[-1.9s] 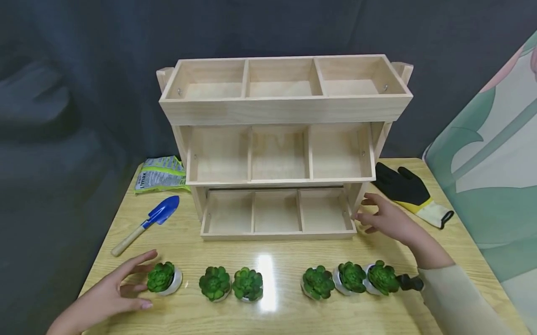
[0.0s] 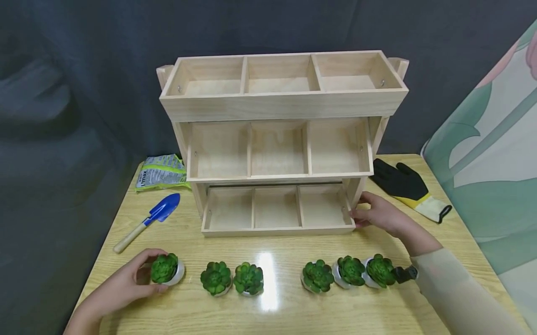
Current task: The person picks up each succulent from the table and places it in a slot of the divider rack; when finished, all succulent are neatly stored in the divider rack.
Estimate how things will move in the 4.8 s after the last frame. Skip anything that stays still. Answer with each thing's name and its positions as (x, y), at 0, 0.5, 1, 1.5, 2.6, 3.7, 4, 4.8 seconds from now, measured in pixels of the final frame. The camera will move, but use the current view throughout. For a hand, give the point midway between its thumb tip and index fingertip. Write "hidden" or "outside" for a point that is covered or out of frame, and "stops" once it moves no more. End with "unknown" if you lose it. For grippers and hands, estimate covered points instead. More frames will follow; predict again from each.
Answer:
small succulent in white pot: (167, 269) (169, 260) (179, 245) (200, 226) (231, 211) stops
left hand: (173, 269) (175, 261) (185, 246) (206, 227) (233, 211) (238, 209) (234, 207) (222, 219)

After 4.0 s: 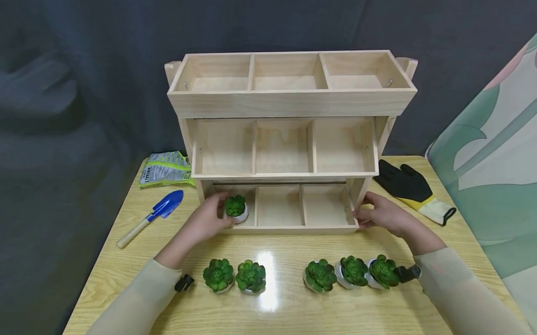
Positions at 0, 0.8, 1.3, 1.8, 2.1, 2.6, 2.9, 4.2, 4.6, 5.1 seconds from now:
small succulent in white pot: (218, 275) (218, 275) (218, 275) (218, 275) (218, 275) (218, 275) (218, 275) (220, 276) (217, 274) (213, 263)
left hand: (237, 205) (226, 216) (210, 246) (209, 262) (214, 270) (220, 275) (224, 276) (226, 276) (223, 275) (218, 263)

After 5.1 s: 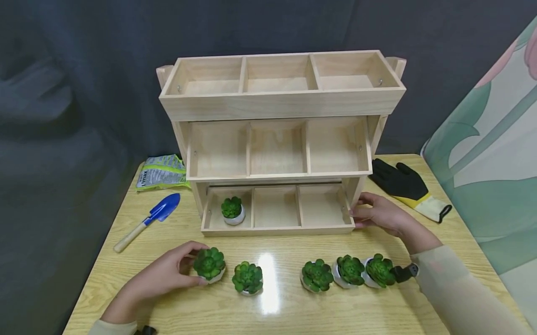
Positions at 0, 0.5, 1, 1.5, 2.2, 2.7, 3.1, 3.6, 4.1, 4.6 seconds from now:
small succulent in white pot: (210, 265) (216, 246) (235, 227) (257, 212) (273, 204) (279, 205) stops
left hand: (214, 265) (223, 247) (239, 229) (260, 213) (276, 204) (284, 205) (286, 206) (284, 207) (283, 202) (270, 205)

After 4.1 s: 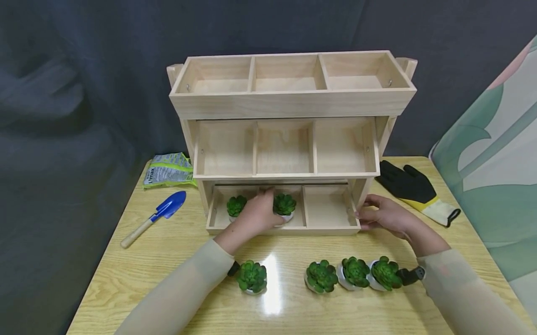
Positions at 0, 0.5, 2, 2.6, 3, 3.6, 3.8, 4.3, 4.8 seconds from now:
left hand: (288, 202) (276, 205) (252, 262) (259, 276) (258, 280) (259, 280) (259, 280) (259, 278) (259, 272)

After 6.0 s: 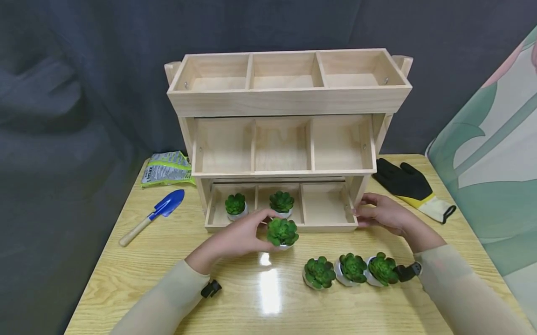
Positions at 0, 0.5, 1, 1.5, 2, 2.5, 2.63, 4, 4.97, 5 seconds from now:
small succulent in white pot: (283, 234) (305, 218) (325, 206) (329, 204) (334, 205) (333, 205) (334, 205) (329, 206) stops
left hand: (288, 234) (310, 218) (328, 207) (335, 202) (337, 202) (337, 201) (338, 200) (315, 206) (249, 205) (246, 206)

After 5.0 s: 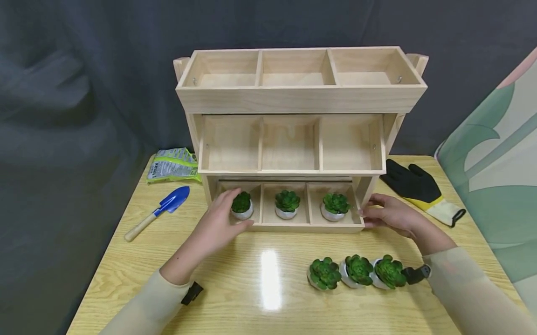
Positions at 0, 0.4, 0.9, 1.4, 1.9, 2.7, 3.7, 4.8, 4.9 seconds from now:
left hand: (252, 204) (222, 204) (214, 202) (217, 204) stops
right hand: (365, 205) (365, 204) (365, 204) (365, 205) (365, 204) (400, 196) (412, 231) (406, 262) (406, 264)

